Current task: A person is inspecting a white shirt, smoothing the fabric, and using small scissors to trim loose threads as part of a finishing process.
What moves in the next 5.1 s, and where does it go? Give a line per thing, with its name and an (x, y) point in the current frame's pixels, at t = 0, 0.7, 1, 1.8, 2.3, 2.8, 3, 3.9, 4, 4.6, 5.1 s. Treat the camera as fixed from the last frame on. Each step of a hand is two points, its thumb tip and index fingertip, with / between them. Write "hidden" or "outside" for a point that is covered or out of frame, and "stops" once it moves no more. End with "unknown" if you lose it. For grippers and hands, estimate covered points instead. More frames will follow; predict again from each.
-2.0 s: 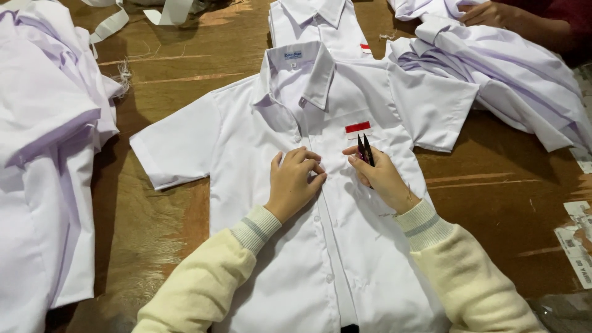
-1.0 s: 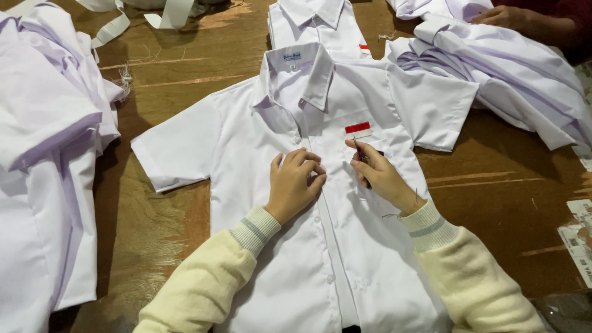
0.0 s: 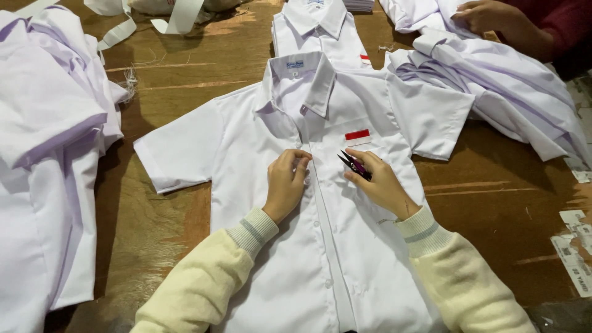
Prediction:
black and purple thread snips: (355, 166) (356, 167) (355, 169) (356, 173) (339, 201) (350, 187) (349, 184) (349, 182) (350, 180) (351, 175) (350, 174)
left hand: (306, 158)/(309, 160) (303, 182)/(303, 175) (313, 195)/(308, 180) (331, 199)/(320, 164) (328, 201)/(321, 162) (331, 200)/(321, 163) (330, 195)/(323, 171) (326, 181)/(317, 182) (326, 180)/(318, 181) (321, 172)/(317, 175) (323, 182)/(318, 182)
right hand: (345, 174)/(345, 149) (345, 175)/(343, 153) (341, 180)/(342, 154) (340, 175)/(338, 166) (337, 199)/(325, 190) (345, 187)/(334, 182) (345, 185)/(336, 176) (342, 185)/(333, 171) (339, 184)/(333, 168) (342, 187)/(342, 166) (341, 184)/(339, 165)

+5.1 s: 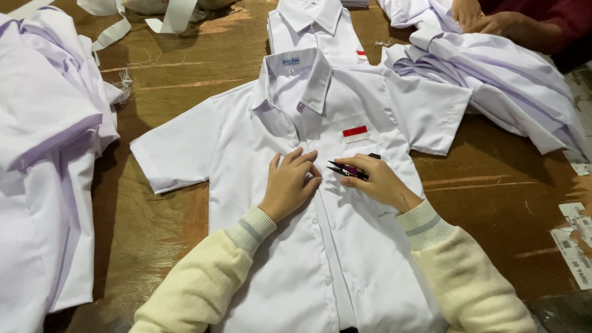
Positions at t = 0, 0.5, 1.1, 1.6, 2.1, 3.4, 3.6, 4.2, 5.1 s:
black and purple thread snips: (348, 170) (348, 177) (341, 181) (338, 181) (340, 181) (358, 164) (366, 154) (362, 161) (336, 202)
left hand: (320, 179)/(316, 179) (320, 172)/(314, 174) (320, 172)/(314, 174) (320, 172)/(313, 174) (321, 172)/(314, 174) (144, 109)/(141, 102) (198, 95)/(194, 97) (337, 230)/(334, 180) (329, 190)/(331, 162)
right hand: (339, 181)/(336, 162) (342, 186)/(338, 170) (334, 188)/(331, 175) (331, 186)/(330, 175) (332, 186)/(331, 176) (353, 156)/(344, 148) (363, 148)/(356, 140) (348, 172)/(350, 144) (335, 222)/(326, 184)

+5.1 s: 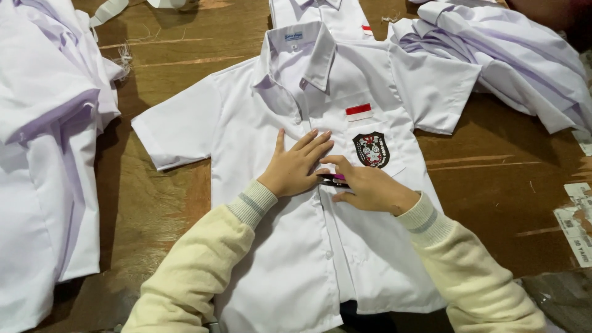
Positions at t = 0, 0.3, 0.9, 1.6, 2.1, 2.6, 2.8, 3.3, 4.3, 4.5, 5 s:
black and purple thread snips: (337, 180) (340, 179) (363, 140) (361, 142) (361, 142) (360, 142) (360, 142) (359, 145) (467, 151) (468, 150) (474, 162)
left hand: (330, 169)/(333, 141) (330, 171)/(332, 142) (338, 190)/(336, 156) (351, 294)/(353, 243) (334, 205)/(334, 196) (336, 203)/(333, 198) (336, 198)/(331, 190) (307, 190)/(310, 186) (246, 128)/(239, 135) (217, 113)/(212, 119) (203, 103)/(195, 99)
right hand: (335, 201)/(327, 163) (337, 207)/(328, 160) (354, 151)/(351, 136) (351, 152)/(346, 140) (351, 152)/(347, 139) (351, 153)/(347, 139) (350, 154)/(346, 140) (350, 156)/(346, 146) (458, 157)/(464, 149) (460, 158)/(466, 146) (459, 147)/(479, 127)

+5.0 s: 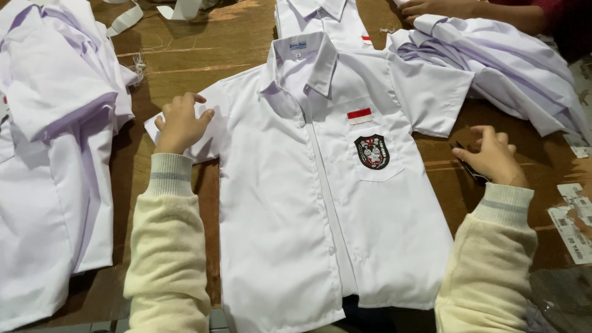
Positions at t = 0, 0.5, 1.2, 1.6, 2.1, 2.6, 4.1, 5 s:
black and purple thread snips: (470, 165) (473, 166) (472, 161) (472, 158) (468, 167) (403, 147) (395, 170) (394, 171)
left hand: (213, 108)/(205, 104) (229, 116)/(220, 102) (230, 116)/(222, 99) (325, 155)/(334, 133) (368, 186)/(372, 153) (369, 185)/(368, 163) (366, 163)/(361, 165) (364, 163)/(361, 164)
right hand: (455, 150)/(474, 132) (374, 118)/(376, 92) (371, 98)/(383, 61) (456, 163)/(470, 141) (457, 179)/(470, 171) (399, 155)/(397, 140) (388, 180)/(387, 166) (385, 176)/(386, 170)

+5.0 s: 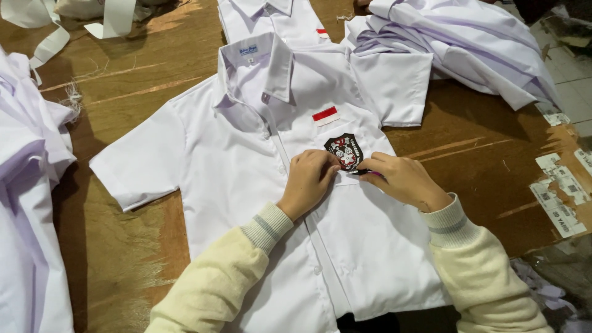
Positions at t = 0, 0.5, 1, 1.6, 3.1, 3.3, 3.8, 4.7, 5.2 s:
black and purple thread snips: (369, 173) (369, 171) (376, 149) (378, 160) (381, 164) (382, 163) (381, 163) (387, 152) (384, 153)
left hand: (338, 166)/(336, 167) (337, 165)/(334, 166) (316, 148)/(318, 150) (347, 177)/(340, 176) (55, 87)/(46, 101) (46, 74)/(55, 81) (68, 79)/(58, 74) (365, 200)/(364, 185) (365, 184)/(358, 183)
right hand: (362, 177)/(362, 170) (362, 175)/(362, 166) (372, 152)/(369, 144) (369, 178)/(370, 159) (370, 171)/(374, 167) (370, 169)/(374, 165) (370, 169)/(371, 163) (379, 158)/(380, 148) (377, 160)/(377, 149)

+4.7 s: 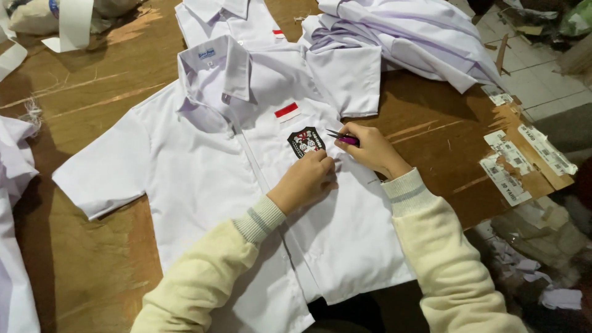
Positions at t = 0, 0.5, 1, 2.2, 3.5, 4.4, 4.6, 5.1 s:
black and purple thread snips: (346, 139) (343, 140) (346, 140) (343, 141) (361, 118) (389, 127) (388, 127) (394, 139)
left hand: (331, 187)/(329, 172) (328, 172)/(323, 171) (291, 135)/(292, 139) (51, 112)/(45, 114) (225, 176)/(225, 165) (220, 192)/(222, 185) (221, 193)/(222, 185) (180, 254)/(181, 243)
right hand: (339, 145)/(339, 135) (338, 147)/(337, 137) (340, 148)/(339, 137) (336, 146)/(335, 136) (353, 126)/(361, 116) (389, 130)/(386, 115) (388, 130)/(388, 113) (369, 171)/(371, 148)

